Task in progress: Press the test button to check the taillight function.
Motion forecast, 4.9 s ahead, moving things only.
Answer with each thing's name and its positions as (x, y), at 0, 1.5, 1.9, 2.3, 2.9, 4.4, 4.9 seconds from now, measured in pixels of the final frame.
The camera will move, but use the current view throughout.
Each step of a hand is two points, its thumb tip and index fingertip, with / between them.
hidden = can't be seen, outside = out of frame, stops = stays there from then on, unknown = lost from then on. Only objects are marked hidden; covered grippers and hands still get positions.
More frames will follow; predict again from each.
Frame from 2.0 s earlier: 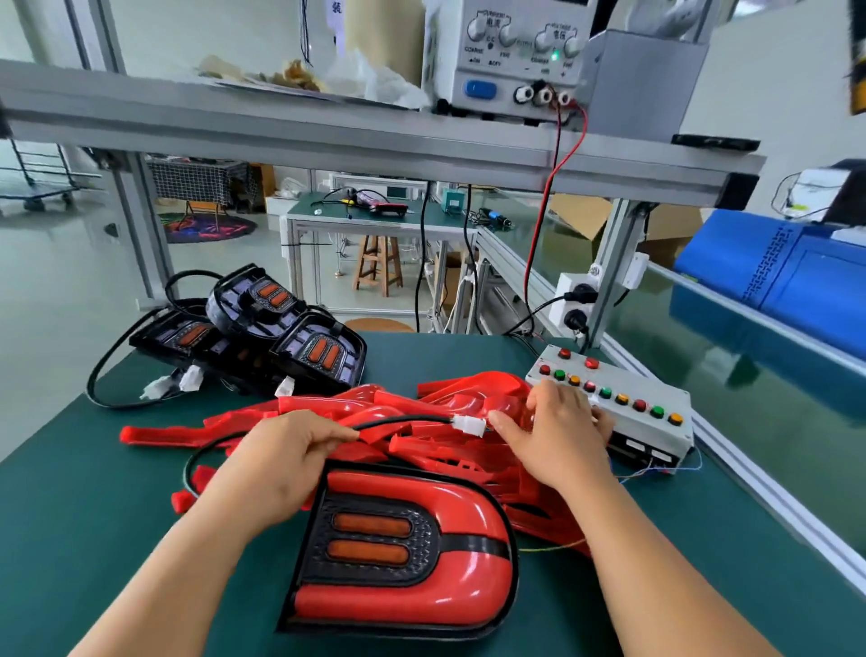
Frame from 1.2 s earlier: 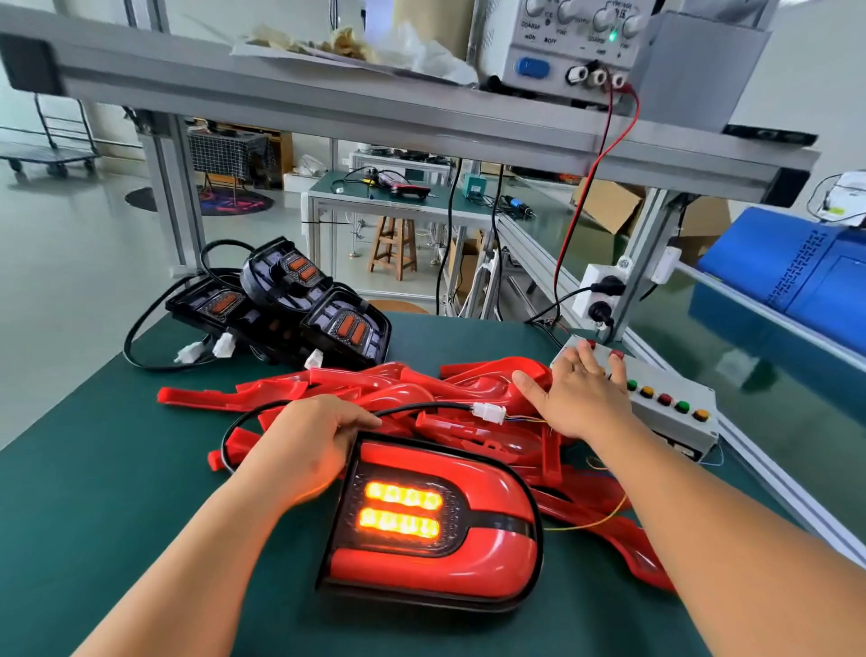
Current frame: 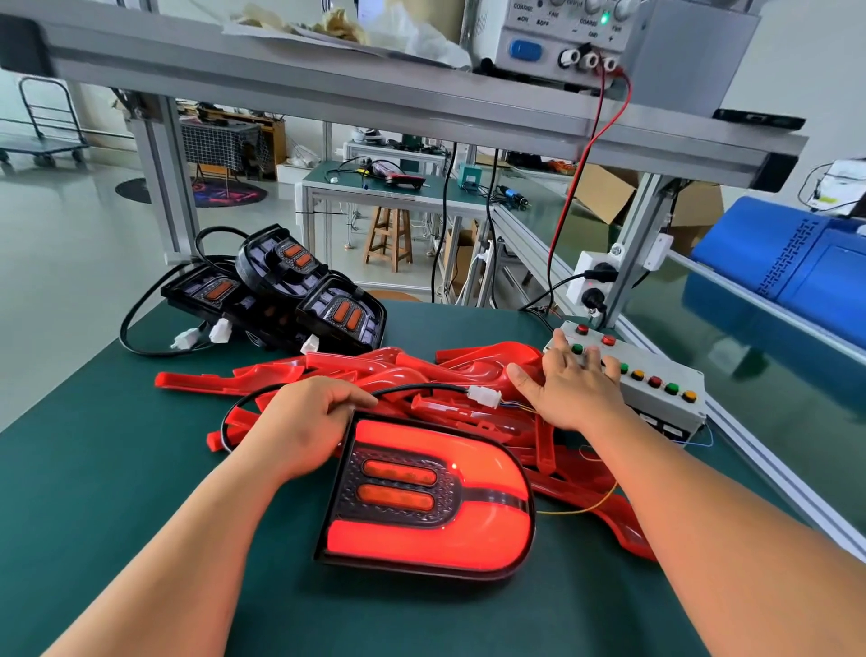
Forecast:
right hand: (511, 365)/(549, 341) (571, 384)/(613, 379) (561, 379)/(604, 364) (544, 384)/(578, 367) (544, 387)/(578, 369) (528, 371)/(556, 343) (525, 376)/(554, 342)

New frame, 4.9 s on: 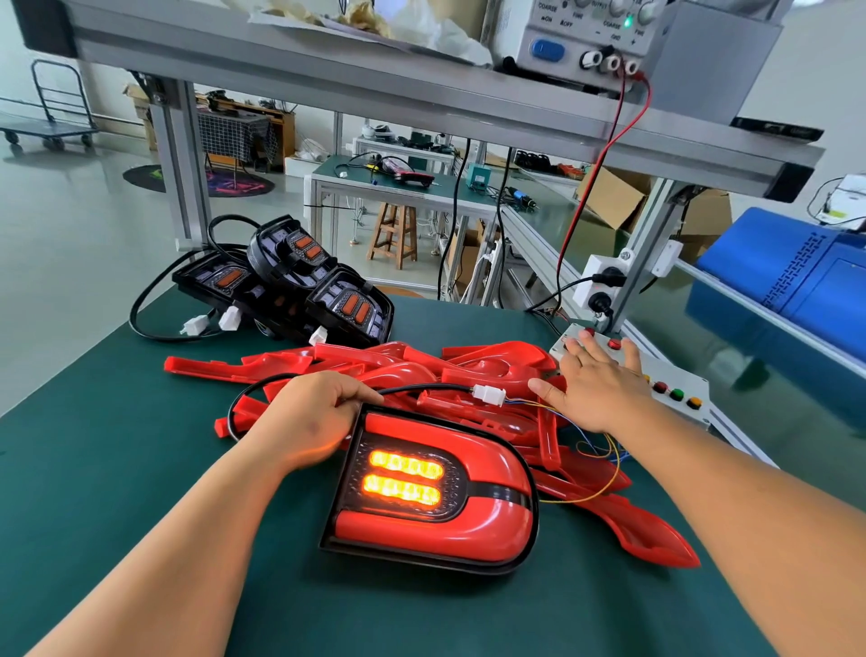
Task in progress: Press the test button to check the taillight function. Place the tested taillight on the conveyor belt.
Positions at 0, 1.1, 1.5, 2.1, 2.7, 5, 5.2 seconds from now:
red and black taillight: (432, 489) (432, 489) (432, 489) (432, 489) (431, 489) (433, 434) (434, 459)
white test plug with colored wires: (497, 396) (502, 380) (499, 395) (510, 398) (516, 403) stops
left hand: (351, 399)/(387, 402) (350, 372)/(379, 369) (336, 367)/(365, 369) (340, 369)/(367, 349) (351, 405)/(374, 406) (441, 422)/(442, 360) (451, 459)/(455, 378)
right hand: (531, 376)/(560, 343) (500, 382)/(518, 402) (493, 394)/(492, 387) (479, 409)/(502, 449) (435, 448)/(466, 459) (498, 260)/(441, 300) (473, 293)/(464, 314)

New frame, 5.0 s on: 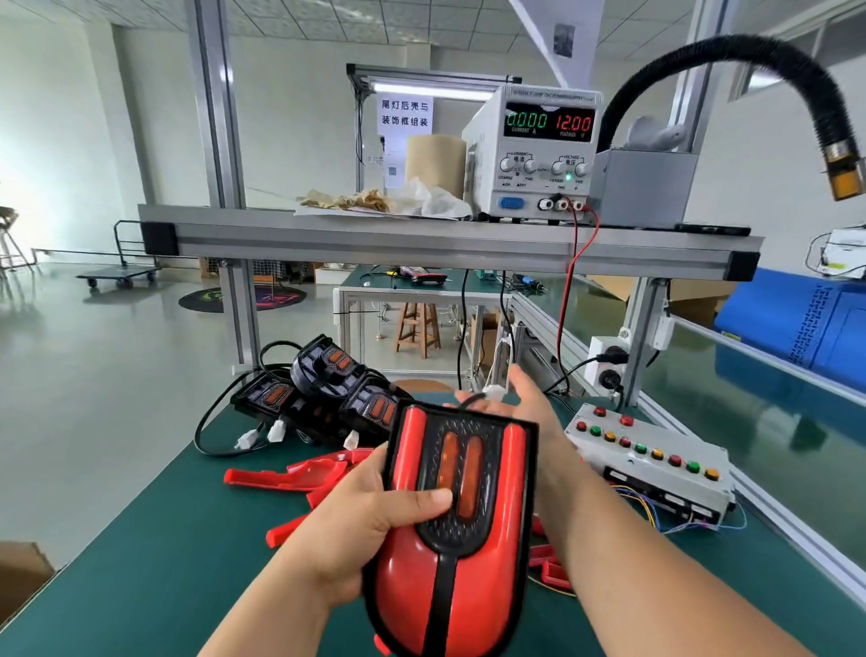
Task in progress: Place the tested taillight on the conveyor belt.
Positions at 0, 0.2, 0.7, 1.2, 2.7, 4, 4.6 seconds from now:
red and black taillight: (453, 526) (457, 550) (441, 506) (438, 482) (478, 460) outside (828, 374)
left hand: (452, 513)/(452, 457) (464, 545)/(465, 472) (432, 479)/(433, 451) (444, 456)/(455, 429) (440, 431)/(442, 423) (819, 392)/(841, 388) (761, 372)/(761, 360)
right hand: (495, 363)/(451, 401) (479, 391)/(474, 410) (486, 436)/(479, 442) (500, 373)/(498, 368) (519, 436)/(490, 448) outside outside/(859, 390)

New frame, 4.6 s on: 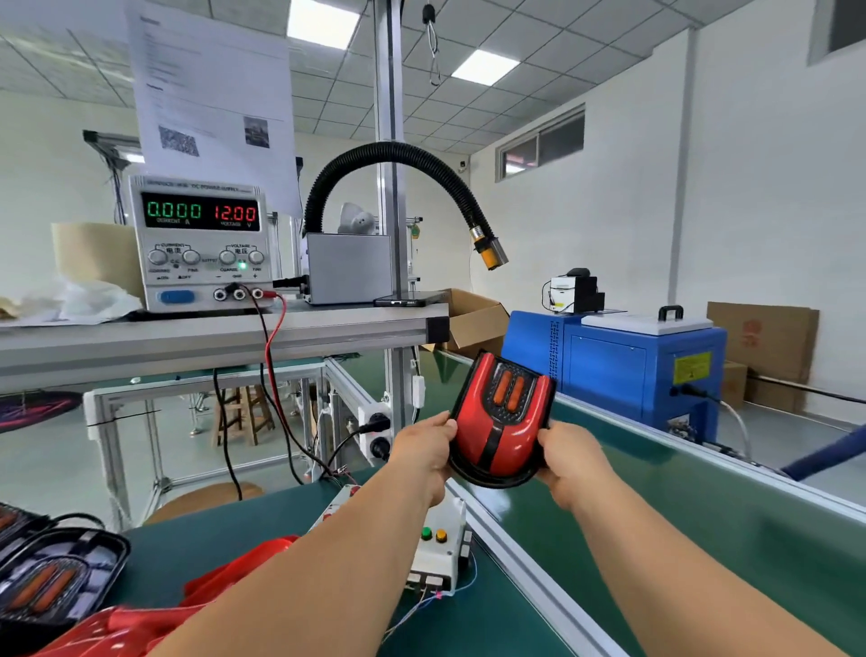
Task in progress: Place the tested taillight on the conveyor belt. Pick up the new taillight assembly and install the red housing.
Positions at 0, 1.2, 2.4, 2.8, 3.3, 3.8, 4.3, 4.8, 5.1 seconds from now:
red and black taillight: (501, 417) (828, 599) outside outside hidden hidden hidden hidden hidden
left hand: (453, 427)/(455, 415) (726, 577)/(731, 554) outside outside/(768, 648) (345, 600)/(385, 581) outside outside outside outside
right hand: (534, 446)/(517, 428) outside outside outside (362, 583)/(367, 601) (44, 638)/(63, 655) outside/(74, 630) outside/(78, 626) outside/(72, 635)

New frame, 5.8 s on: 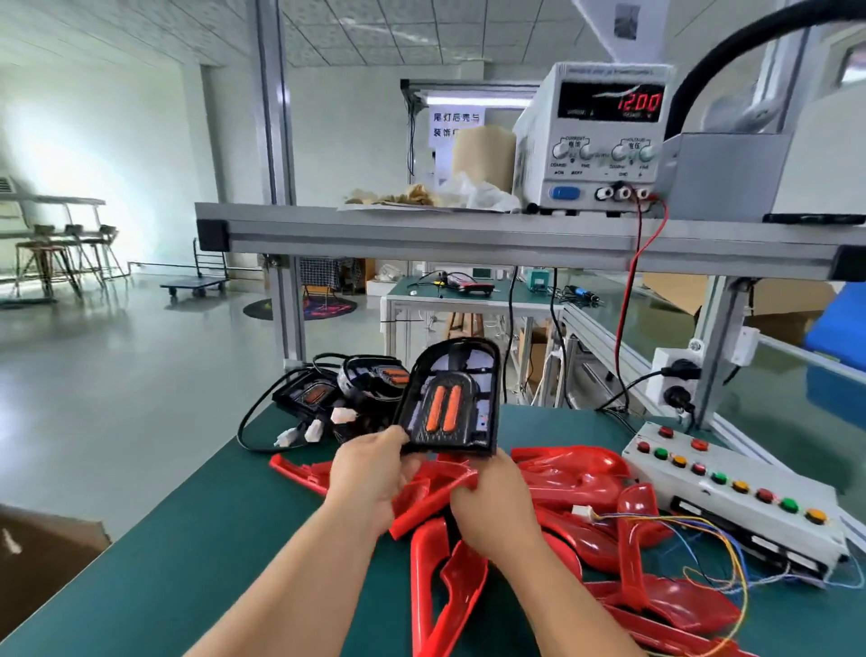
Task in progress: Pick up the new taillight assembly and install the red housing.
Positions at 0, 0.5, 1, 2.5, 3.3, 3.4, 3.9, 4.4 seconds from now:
black taillight assembly: (451, 397) (480, 418) (556, 464) (507, 477) (479, 516) (479, 514) (436, 486) (446, 509)
curved red housing piece: hidden hidden (606, 606) (606, 606) (606, 606) (606, 606) (606, 606) (574, 606)
curved red housing piece: (444, 580) (463, 563) (441, 524) (452, 555) (452, 555) (452, 555) (452, 555) hidden
left hand: (404, 438)/(413, 437) (507, 643)/(448, 491) (412, 514)/(392, 448) (445, 492)/(457, 484) (399, 457)/(464, 486) (400, 455)/(458, 480) (359, 452)/(383, 451) (371, 461)/(393, 463)
right hand: (461, 489)/(436, 473) (529, 407)/(500, 420) (622, 445)/(573, 458) (611, 530)/(561, 522) (584, 507)/(554, 530) (578, 494)/(549, 518) (589, 512)/(583, 531) (553, 538)/(559, 541)

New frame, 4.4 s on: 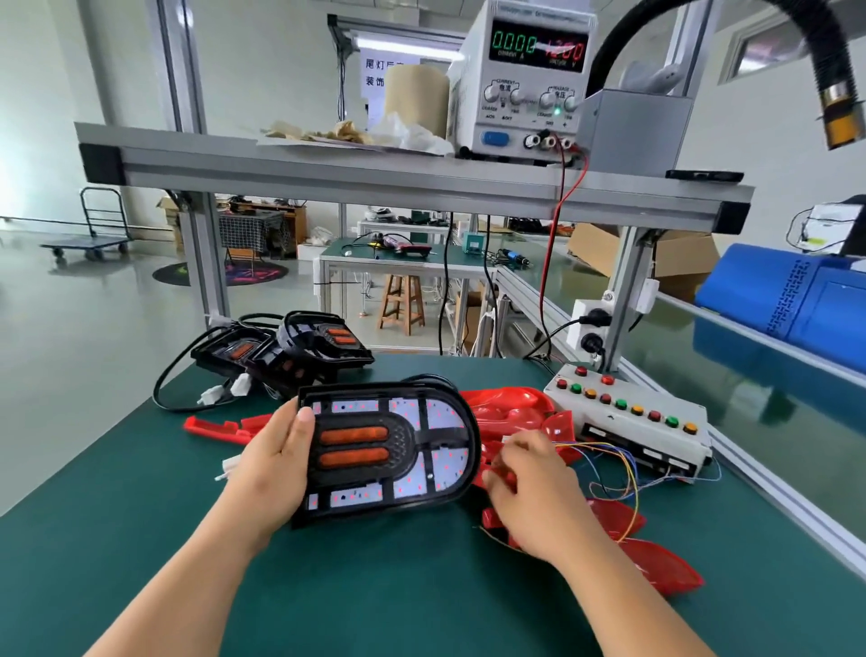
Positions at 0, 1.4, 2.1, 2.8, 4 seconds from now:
black taillight assembly: (383, 448) (405, 446) (427, 450) (433, 448) (424, 435)
curved red housing piece: (498, 516) (419, 487) (490, 545) (512, 572) (454, 448)
left hand: (305, 404)/(328, 407) (348, 387)/(369, 377) (416, 472)/(389, 378) outside/(544, 616) (432, 470)/(451, 429)
right hand: (482, 464)/(487, 467) (492, 428)/(501, 493) (502, 414)/(468, 440) (491, 409)/(490, 437) (513, 407)/(478, 430)

